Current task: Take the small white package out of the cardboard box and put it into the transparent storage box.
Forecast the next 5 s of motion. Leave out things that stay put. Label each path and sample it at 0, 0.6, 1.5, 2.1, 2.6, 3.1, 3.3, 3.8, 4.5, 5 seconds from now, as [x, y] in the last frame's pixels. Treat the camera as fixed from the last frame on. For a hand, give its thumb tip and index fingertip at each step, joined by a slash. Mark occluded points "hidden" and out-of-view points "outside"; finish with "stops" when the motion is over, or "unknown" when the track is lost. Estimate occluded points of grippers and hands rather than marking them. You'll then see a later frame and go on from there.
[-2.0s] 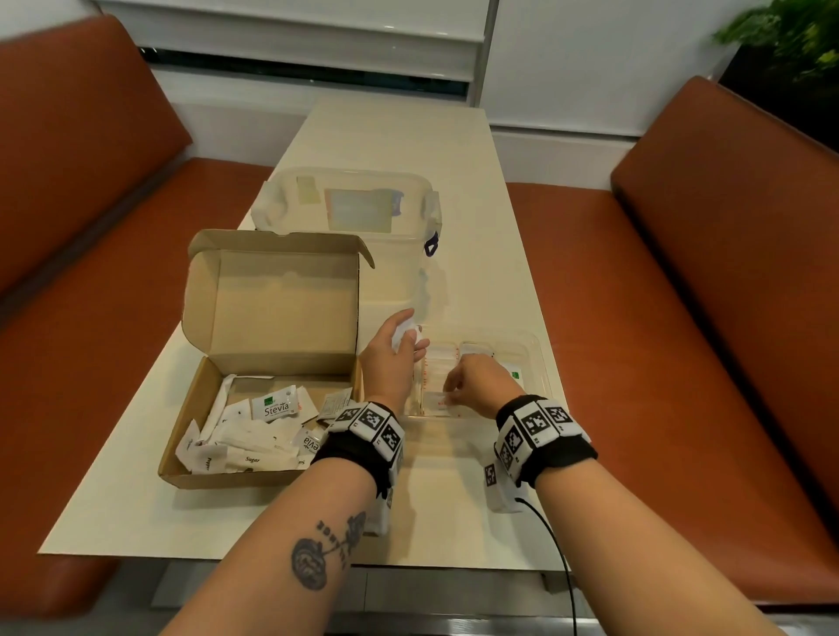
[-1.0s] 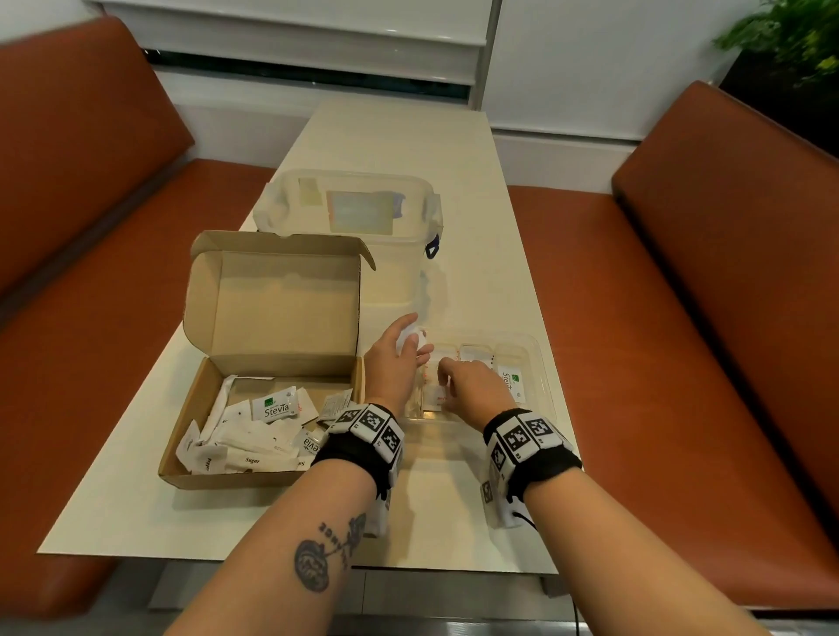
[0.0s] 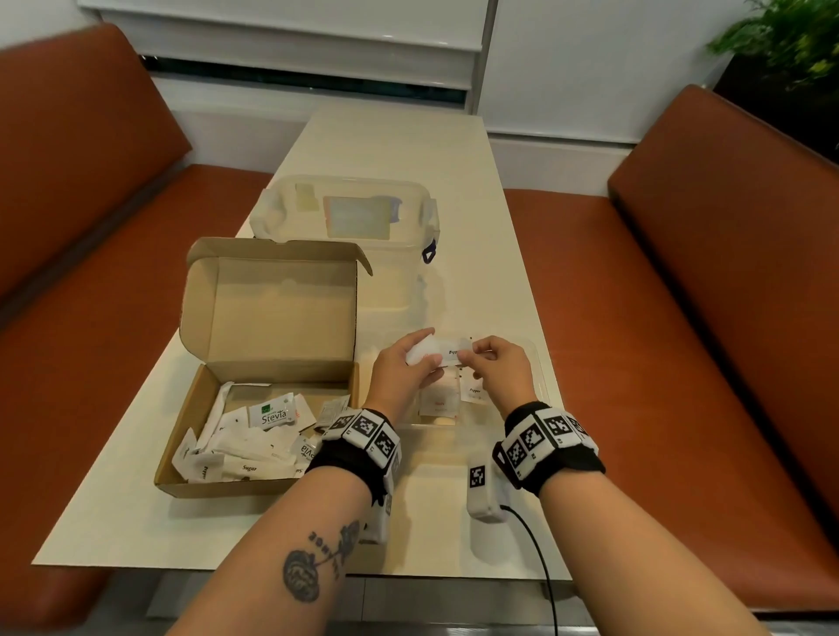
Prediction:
small white pepper packet: [454, 351] [470, 381] [469, 388] stops
small white salt packet: hidden hidden hidden hidden [439, 358] [436, 399] [436, 402] [431, 405] [438, 406] [438, 406]
small white salt packet: [422, 350] [419, 346] [420, 346] [420, 347] [425, 356] [402, 341] [403, 342] [406, 344] [423, 353] [435, 366]
left hand: [437, 356]/[434, 330] [437, 352]/[430, 328] [435, 352]/[426, 330] [430, 355]/[428, 330] [441, 364]/[438, 329] [389, 335]/[399, 316] [392, 336]/[407, 317] [394, 337]/[404, 319] [415, 344]/[425, 320] [423, 337]/[415, 312]
right hand: [460, 352]/[469, 355] [474, 386]/[480, 387] [474, 385]/[474, 384] [480, 388]/[474, 383] [445, 354]/[443, 352] [442, 391]/[448, 394] [444, 394]/[449, 397] [425, 408]/[440, 404] [438, 358]/[440, 339] [442, 357]/[435, 335]

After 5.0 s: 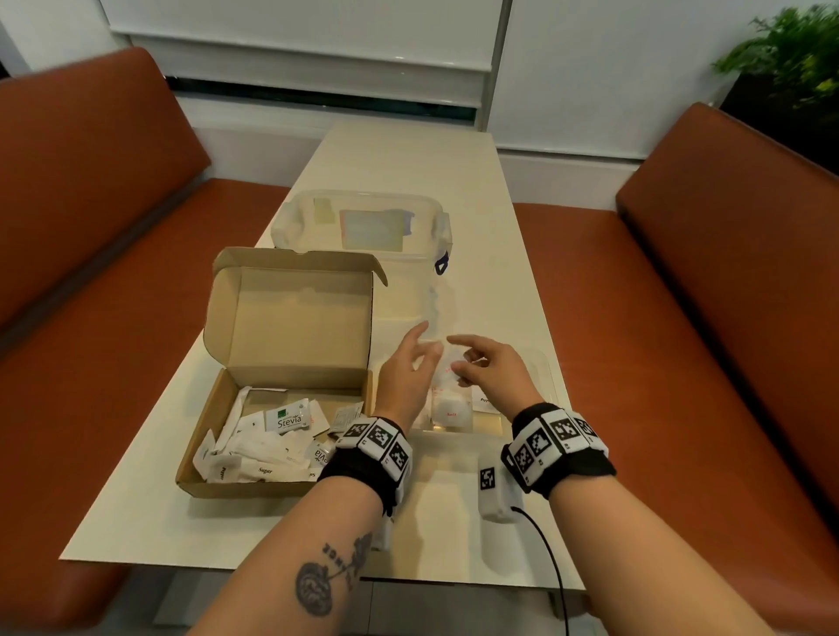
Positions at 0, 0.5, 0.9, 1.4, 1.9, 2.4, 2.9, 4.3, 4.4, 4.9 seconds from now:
small white salt packet: [448, 374] [448, 411] [445, 409] [443, 412] [445, 414] [447, 416] [447, 416] hidden hidden hidden
white sugar stick packet: hidden hidden hidden hidden hidden hidden hidden [308, 374] [284, 366] [293, 334]
bunch of white packets: hidden hidden hidden hidden hidden hidden hidden [328, 310] [328, 311] [328, 348]
left hand: [436, 346]/[428, 321] [390, 387]/[393, 338] [390, 388]/[393, 338] [390, 388]/[393, 338] [398, 346]/[403, 328] [210, 400]/[194, 382] [201, 426]/[219, 421] [314, 380]/[322, 365] [290, 375]/[300, 363] [304, 335]/[315, 343]
right hand: [455, 365]/[448, 344] [453, 403]/[460, 403] [447, 407]/[453, 402] [448, 421]/[455, 409] [421, 362]/[430, 360] [254, 461]/[269, 426] [264, 465]/[272, 443] [325, 323]/[324, 320] [326, 325]/[325, 323] [323, 365]/[321, 368]

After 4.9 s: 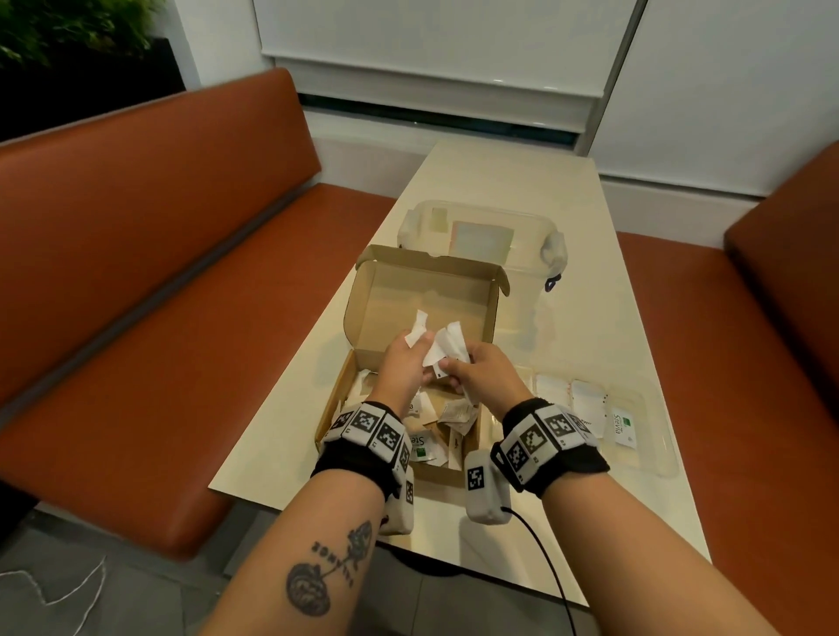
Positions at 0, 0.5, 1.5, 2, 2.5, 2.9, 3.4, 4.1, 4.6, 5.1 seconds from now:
white sugar stick packet: [417, 328] [500, 332] [553, 361] [540, 355] [575, 347] [591, 349] [583, 333] [547, 337] [527, 349] [509, 345]
bunch of white packets: [448, 345] [555, 353] [622, 362] [604, 373] [608, 366] [604, 368] [602, 369] hidden hidden hidden
small white pepper packet: hidden hidden hidden hidden hidden hidden hidden [596, 366] [581, 379] [596, 412]
left hand: [427, 330]/[434, 339] [512, 331]/[518, 340] [578, 365]/[573, 369] [559, 360]/[557, 365] [611, 358]/[593, 365] [619, 362]/[598, 374] [602, 341]/[603, 351] [571, 351]/[567, 352] [551, 362]/[548, 361] [532, 355]/[533, 349]
right hand: [441, 359]/[439, 362] [549, 359]/[554, 368] [597, 370]/[604, 373] [578, 389]/[602, 391] [581, 370]/[586, 378] [592, 374]/[588, 369] [583, 388]/[586, 391] [592, 377]/[603, 376] [584, 380]/[598, 385] [592, 414]/[599, 417]

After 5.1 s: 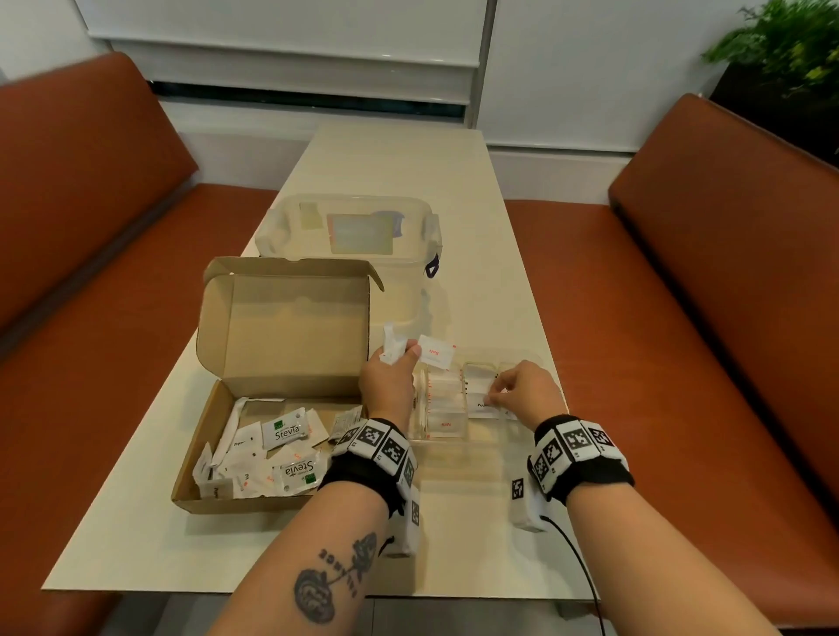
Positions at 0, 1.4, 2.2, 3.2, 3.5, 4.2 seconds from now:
white sugar stick packet: [392, 344] [427, 350] [388, 337] [392, 337] [401, 334] [380, 334]
small white salt packet: [435, 351] [465, 344] [442, 414] [440, 418] stops
white sugar stick packet: hidden hidden hidden hidden [414, 374] [405, 357]
left hand: [416, 349]/[416, 343] [456, 357]/[447, 358] [409, 334]/[417, 345] [399, 328]/[420, 343] [407, 326]/[430, 350] [389, 329]/[413, 343]
right hand: [484, 397]/[491, 399] [471, 338]/[478, 342] [438, 407]/[448, 404] [439, 426]/[449, 406] [436, 356]/[442, 371] [419, 384]/[411, 375]

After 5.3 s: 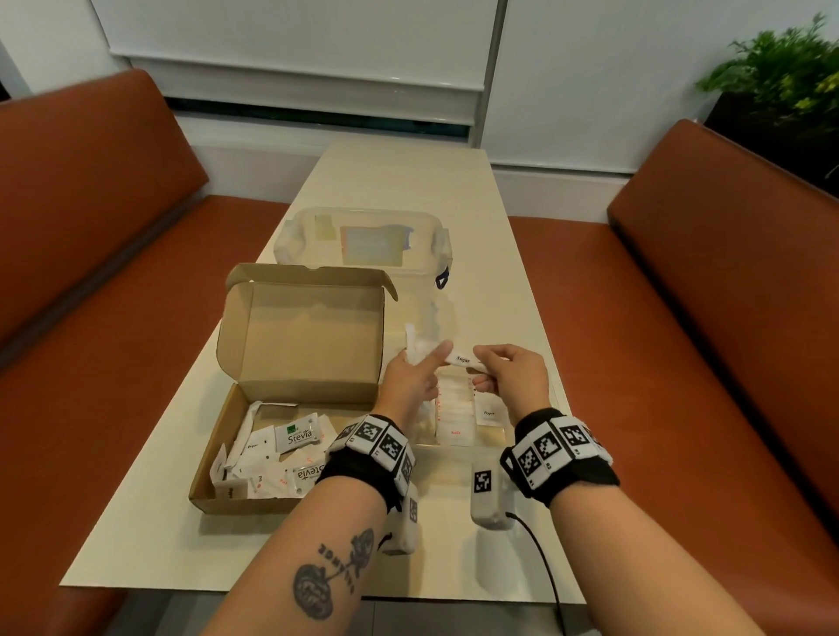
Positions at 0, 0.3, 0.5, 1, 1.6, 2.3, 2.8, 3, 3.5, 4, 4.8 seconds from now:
white sugar stick packet: [413, 342] [403, 338] [393, 334] [395, 334] [382, 333] [390, 334] [398, 333] [404, 338] [415, 341] [391, 329] [394, 330]
white sugar stick packet: [459, 359] [454, 350] [444, 348] [434, 367] [419, 408] [422, 410] [425, 412] [425, 412] [425, 412] [425, 412] hidden
white sugar stick packet: hidden hidden hidden hidden hidden [413, 367] [441, 350] [450, 351] [454, 355] [442, 373] [416, 408]
left hand: [447, 342]/[438, 353] [431, 347]/[433, 349] [421, 339]/[422, 343] [418, 341]/[418, 348] [398, 327]/[413, 337] [407, 341]/[423, 341] [412, 337]/[425, 336] [415, 345]/[426, 344] [445, 350]/[443, 356] [404, 326]/[416, 336] [388, 320]/[416, 334]
right hand: [477, 348]/[477, 351] [476, 332]/[481, 333] [462, 338]/[469, 341] [431, 370]/[440, 366] [430, 402]/[425, 401] [429, 362]/[435, 375] [464, 359]/[456, 352] [483, 329]/[475, 328] [473, 326]/[474, 330] [440, 372]/[443, 388] [403, 422]/[406, 397]

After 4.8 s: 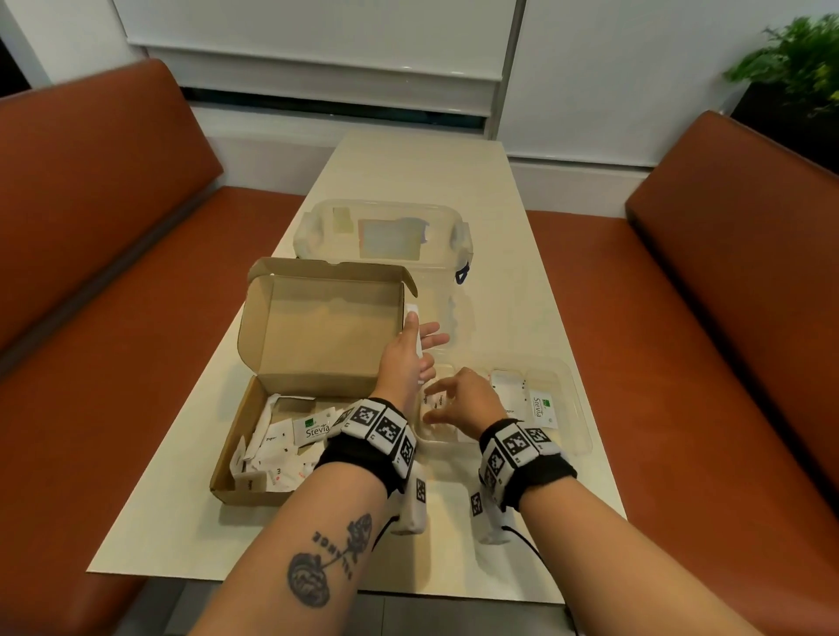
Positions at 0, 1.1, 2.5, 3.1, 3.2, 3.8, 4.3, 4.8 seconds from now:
white sugar stick packet: [414, 325] [475, 352] [436, 406] [439, 414] hidden hidden hidden hidden
small white salt packet: hidden [435, 365] hidden [425, 363] [432, 365] [475, 369] [476, 399] [469, 420]
left hand: [408, 315]/[437, 329] [423, 331]/[453, 346] [406, 328]/[432, 340] [418, 329]/[446, 338] [420, 328]/[450, 338] [462, 342]/[475, 353] [438, 348]/[435, 332] [413, 393]/[414, 347]
right hand: [422, 418]/[425, 393] [490, 334]/[490, 339] [442, 395]/[450, 395] [433, 403]/[439, 381] [437, 399]/[437, 382] [484, 361]/[478, 355] [483, 394]/[482, 394] [478, 423]/[476, 419]

